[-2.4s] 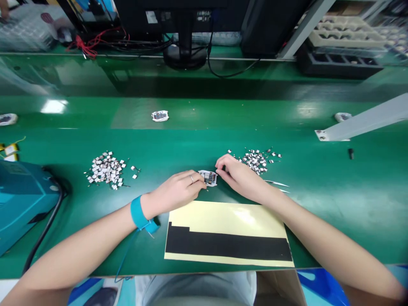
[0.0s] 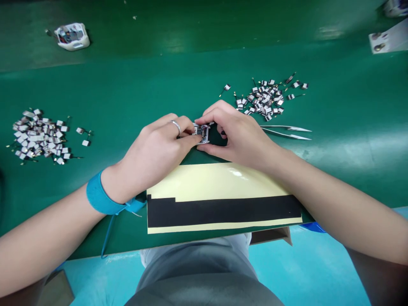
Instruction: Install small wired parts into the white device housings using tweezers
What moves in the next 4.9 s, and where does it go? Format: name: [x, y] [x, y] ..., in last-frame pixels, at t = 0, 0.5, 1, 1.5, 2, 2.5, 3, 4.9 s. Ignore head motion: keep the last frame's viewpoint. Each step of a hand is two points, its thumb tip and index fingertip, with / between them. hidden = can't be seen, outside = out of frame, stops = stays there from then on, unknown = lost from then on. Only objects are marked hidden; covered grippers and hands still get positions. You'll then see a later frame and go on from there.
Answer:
white device housing: [201, 133] [199, 133] [200, 134] [201, 135] [200, 136] [194, 132] [202, 151] [193, 148]
thin black pry tool: hidden hidden [223, 128] [209, 138] [209, 134] [297, 64] hidden [227, 135]
left hand: [193, 140]/[196, 142] [191, 140]/[197, 139] [193, 143]/[196, 141] [191, 143]/[193, 143] [193, 143]/[191, 143] [194, 154]/[200, 129] [198, 161]/[220, 114] [207, 166]/[197, 119]
right hand: [201, 147]/[196, 127] [229, 129]/[214, 121] [218, 135]/[214, 131] [206, 142]/[208, 144] [205, 135]/[211, 143] [255, 86]/[260, 93] [201, 156]/[210, 154] [194, 148]/[196, 147]

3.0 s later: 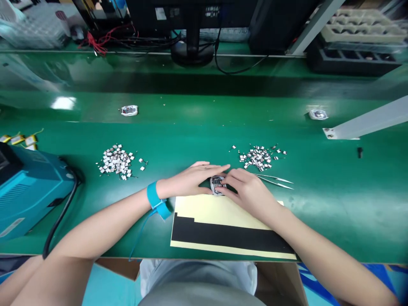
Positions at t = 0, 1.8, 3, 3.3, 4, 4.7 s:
white device housing: [218, 184] [217, 180] [214, 180] [211, 178] [212, 178] [185, 139]
white device housing: [318, 114] [318, 114] [318, 114] [318, 114] [318, 114] [288, 112]
left hand: [215, 191]/[232, 165] [223, 194]/[219, 166] [219, 194]/[218, 166] [217, 190]/[214, 164] [218, 194]/[214, 165] [188, 145]/[180, 130]
right hand: [217, 187]/[223, 187] [215, 182]/[216, 182] [218, 175]/[221, 179] [216, 171]/[217, 175] [213, 172]/[217, 174] [277, 113]/[274, 102]

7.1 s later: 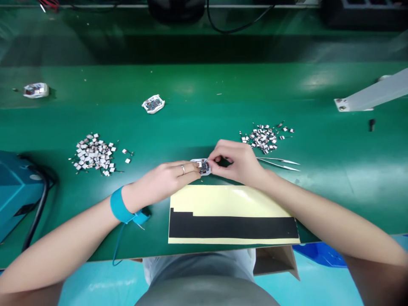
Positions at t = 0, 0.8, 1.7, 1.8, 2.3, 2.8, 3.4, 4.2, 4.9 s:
white device housing: [201, 167] [206, 168] [210, 169] [210, 169] [210, 169] [209, 169] [205, 170] [200, 171] [200, 171]
thin black pry tool: hidden hidden hidden hidden hidden [225, 159] [219, 167] [212, 169] hidden
left hand: [194, 178]/[202, 176] [202, 172]/[203, 171] [201, 171]/[205, 170] [202, 172]/[205, 169] [201, 172]/[205, 170] [203, 173]/[205, 171] [199, 172]/[203, 169] [201, 172]/[202, 171] [203, 172]/[200, 169]
right hand: [212, 160]/[211, 163] [205, 178]/[203, 167] [207, 175]/[205, 168] [207, 175]/[206, 168] [207, 175]/[206, 169] [211, 168]/[207, 156] [215, 172]/[217, 169] [208, 172]/[211, 174] [209, 168]/[207, 172]

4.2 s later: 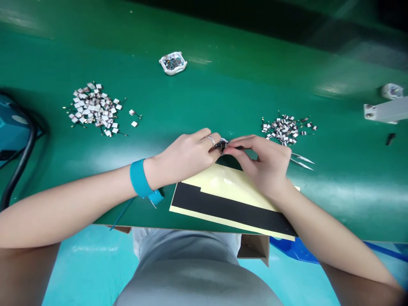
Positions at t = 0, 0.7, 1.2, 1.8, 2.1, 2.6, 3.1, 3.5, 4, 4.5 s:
white device housing: [220, 145] [220, 145] [224, 141] [225, 142] [226, 146] [231, 150] [229, 146] [230, 144] [226, 145] [224, 145]
thin black pry tool: [232, 147] hidden hidden hidden hidden hidden [242, 142] [253, 137] hidden hidden
left hand: [217, 150]/[215, 149] [219, 149]/[213, 148] [218, 147]/[242, 105] [229, 151]/[244, 120] [233, 158]/[245, 120] [236, 161]/[245, 124] [233, 157]/[240, 123] [237, 157]/[239, 119] [232, 158]/[235, 123] [231, 157]/[234, 125]
right hand: [226, 149]/[229, 152] [227, 146]/[224, 150] [233, 142]/[233, 137] [237, 142]/[235, 143] [242, 140]/[235, 144] [238, 139]/[233, 142] [241, 139]/[233, 141] [234, 135]/[234, 136] [234, 137]/[232, 140] [227, 131]/[227, 138]

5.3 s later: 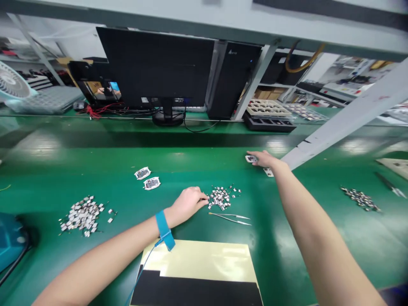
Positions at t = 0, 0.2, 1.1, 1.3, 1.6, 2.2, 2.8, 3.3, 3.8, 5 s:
white device housing: [252, 159] [252, 158] [178, 225] [177, 226] [175, 218] [183, 226] [177, 226] stops
left hand: [208, 200]/[210, 200] [207, 199]/[207, 201] [176, 197]/[183, 191] [164, 209]/[172, 204] [169, 237]/[180, 231] [174, 237]/[185, 228] [172, 224]/[177, 222] [175, 230]/[178, 228] [174, 225]/[178, 221] [173, 229]/[177, 228]
right hand: [249, 158]/[249, 154] [249, 159]/[250, 157] [185, 226]/[186, 211] [184, 222]/[176, 218] [181, 220]/[187, 224] [187, 217]/[192, 219] [178, 240]/[177, 219] [179, 234]/[177, 214] [177, 237]/[178, 216] [178, 234]/[177, 218]

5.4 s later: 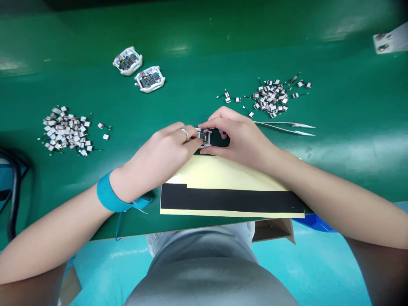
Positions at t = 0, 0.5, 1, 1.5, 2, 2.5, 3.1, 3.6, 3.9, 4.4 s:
right hand: [201, 152]/[199, 133] [203, 150]/[198, 132] [203, 151]/[199, 132] [204, 150]/[199, 132] [203, 150]/[200, 132] [202, 151]/[201, 134] [203, 150]/[200, 133] [203, 151]/[200, 132] [202, 151]/[200, 134] [233, 110]/[220, 122]

